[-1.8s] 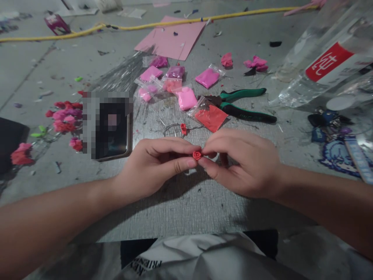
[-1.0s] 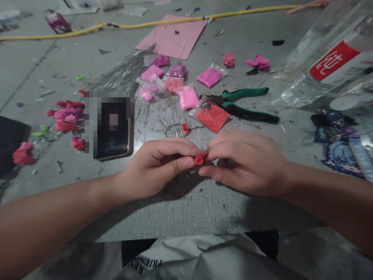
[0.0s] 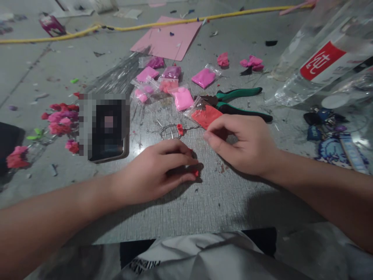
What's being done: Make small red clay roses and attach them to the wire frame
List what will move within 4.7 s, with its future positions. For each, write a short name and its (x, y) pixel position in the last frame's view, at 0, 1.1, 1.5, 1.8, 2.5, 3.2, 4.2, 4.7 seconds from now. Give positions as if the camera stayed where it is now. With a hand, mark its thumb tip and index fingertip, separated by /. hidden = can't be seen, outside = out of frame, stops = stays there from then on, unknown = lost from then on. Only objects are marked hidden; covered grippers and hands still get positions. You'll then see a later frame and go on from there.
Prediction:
red clay petal: hidden hidden hidden hidden (195, 143) (192, 159) (193, 166) (195, 162)
left hand: (192, 175)/(199, 165) (188, 159)/(197, 151) (189, 165)/(197, 163) (187, 156)/(196, 151) (187, 151)/(196, 144) (196, 158)/(196, 164) (193, 172)/(188, 179) (193, 164)/(193, 170)
right hand: (207, 137)/(210, 144) (198, 155)/(199, 159) (210, 150)/(216, 158) (208, 133)/(198, 133) (200, 144)/(200, 144) (198, 164)/(193, 165) (192, 176)/(195, 171) (192, 168)/(192, 158)

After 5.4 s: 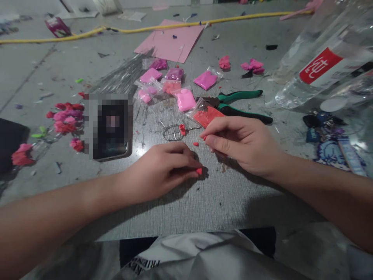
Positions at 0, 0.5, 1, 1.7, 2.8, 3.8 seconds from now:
small red clay rose: (199, 171) (191, 152) (192, 149) (194, 150) (195, 153) (193, 174)
red clay petal: (203, 137) (203, 156) (199, 153) hidden hidden hidden
left hand: (196, 172)/(203, 171) (194, 157)/(193, 149) (197, 154)/(199, 145) (196, 156)/(201, 145) (197, 162)/(200, 151) (192, 172)/(203, 170)
right hand: (203, 141)/(203, 141) (204, 161)/(205, 158) (196, 161)/(200, 157) (196, 162)/(201, 154) (199, 160)/(204, 155) (210, 140)/(214, 145)

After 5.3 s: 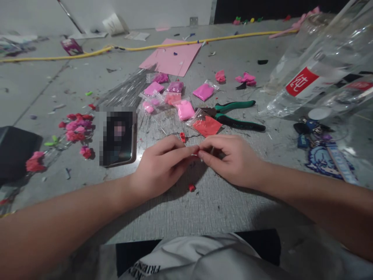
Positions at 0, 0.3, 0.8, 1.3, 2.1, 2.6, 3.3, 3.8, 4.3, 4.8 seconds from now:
red clay petal: (196, 153) (197, 163) (203, 140) hidden hidden (195, 156) (195, 155) (196, 152) (198, 148) (199, 145)
left hand: (191, 157)/(198, 151) (187, 167)/(196, 166) (190, 166)/(195, 161) (188, 159)/(194, 157) (199, 165)/(196, 171) (198, 159)/(197, 164) (198, 159)/(196, 161) (196, 163)/(193, 167) (189, 165)/(194, 164) (192, 169)/(198, 166)
right hand: (200, 154)/(199, 158) (202, 166)/(200, 168) (206, 136)/(206, 146) (199, 150)/(207, 156) (199, 172)/(189, 169) (199, 160)/(197, 161) (202, 159)/(198, 162) (201, 166)/(195, 165) (208, 136)/(208, 143) (200, 148)/(200, 144)

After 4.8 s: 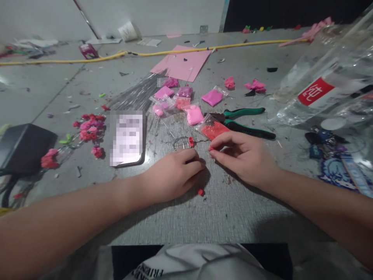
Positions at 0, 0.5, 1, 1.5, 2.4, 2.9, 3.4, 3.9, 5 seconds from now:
small red clay rose: (200, 192) (200, 192) (200, 192) (200, 192) (200, 192) (200, 192) (200, 192) (200, 192) (199, 159)
red clay petal: (210, 150) (209, 155) hidden hidden (204, 172) (203, 171) (202, 170) (206, 171) (214, 155)
left hand: (200, 174)/(205, 170) (198, 166)/(204, 166) (200, 166)/(201, 168) (198, 166)/(208, 163) (207, 172)/(204, 181) (208, 172)/(202, 182) (204, 177)/(196, 183) (202, 173)/(199, 181) (200, 163)/(204, 159)
right hand: (210, 153)/(210, 149) (208, 158)/(212, 156) (207, 156)/(211, 156) (208, 157)/(212, 158) (209, 177)/(203, 177) (212, 175)/(202, 175) (206, 175)/(203, 175) (205, 173)/(205, 169) (213, 156)/(211, 153)

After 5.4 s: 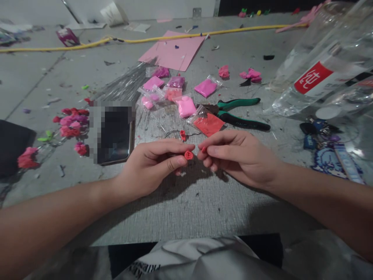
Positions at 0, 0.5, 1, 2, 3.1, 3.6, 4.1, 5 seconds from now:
small red clay rose: (188, 156) (190, 150) (191, 154) (193, 155) (194, 163) (194, 162) (195, 167) (196, 169)
red clay petal: (205, 150) (200, 162) (198, 163) hidden hidden hidden hidden hidden
left hand: (190, 160)/(197, 152) (191, 157)/(191, 153) (194, 161)/(193, 153) (196, 163)/(192, 154) (195, 173)/(196, 165) (194, 170)/(207, 160) (195, 173)/(211, 164) (196, 176)/(208, 164)
right hand: (205, 152)/(203, 147) (201, 164)/(200, 165) (197, 165)/(199, 164) (196, 161)/(196, 157) (194, 173)/(197, 162) (194, 177)/(197, 162) (194, 182)/(198, 166) (199, 175)/(192, 170)

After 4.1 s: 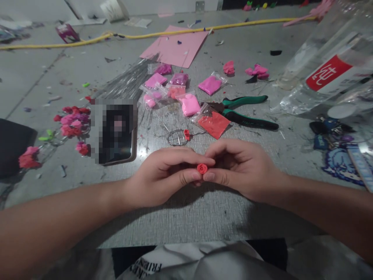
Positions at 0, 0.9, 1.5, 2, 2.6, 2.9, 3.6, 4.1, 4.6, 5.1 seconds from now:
small red clay rose: (202, 169) (203, 171) (207, 157) (204, 147) (206, 144) (204, 144) (202, 147) (204, 147) stops
wire frame with a red rose: (180, 138) (180, 138) (180, 138) (179, 139) (191, 152) (193, 154) (192, 157) (193, 158) (195, 161) (195, 161)
bag of red clay: (213, 123) (213, 123) (213, 123) (213, 123) (220, 120) (218, 125) (218, 128) stops
left hand: (202, 175)/(219, 166) (202, 178)/(216, 165) (190, 156)/(198, 131) (184, 145)/(182, 131) (202, 152)/(194, 143) (202, 154)/(194, 146) (202, 155)/(195, 149) (200, 154)/(198, 145) (200, 156)/(205, 146) (200, 157)/(203, 146)
right hand: (202, 185)/(205, 167) (206, 177)/(198, 171) (208, 163)/(205, 157) (206, 151)/(203, 147) (210, 150)/(204, 144) (209, 150)/(202, 146) (208, 152)/(202, 150) (210, 149)/(204, 142) (211, 151)/(200, 152) (206, 155)/(200, 152)

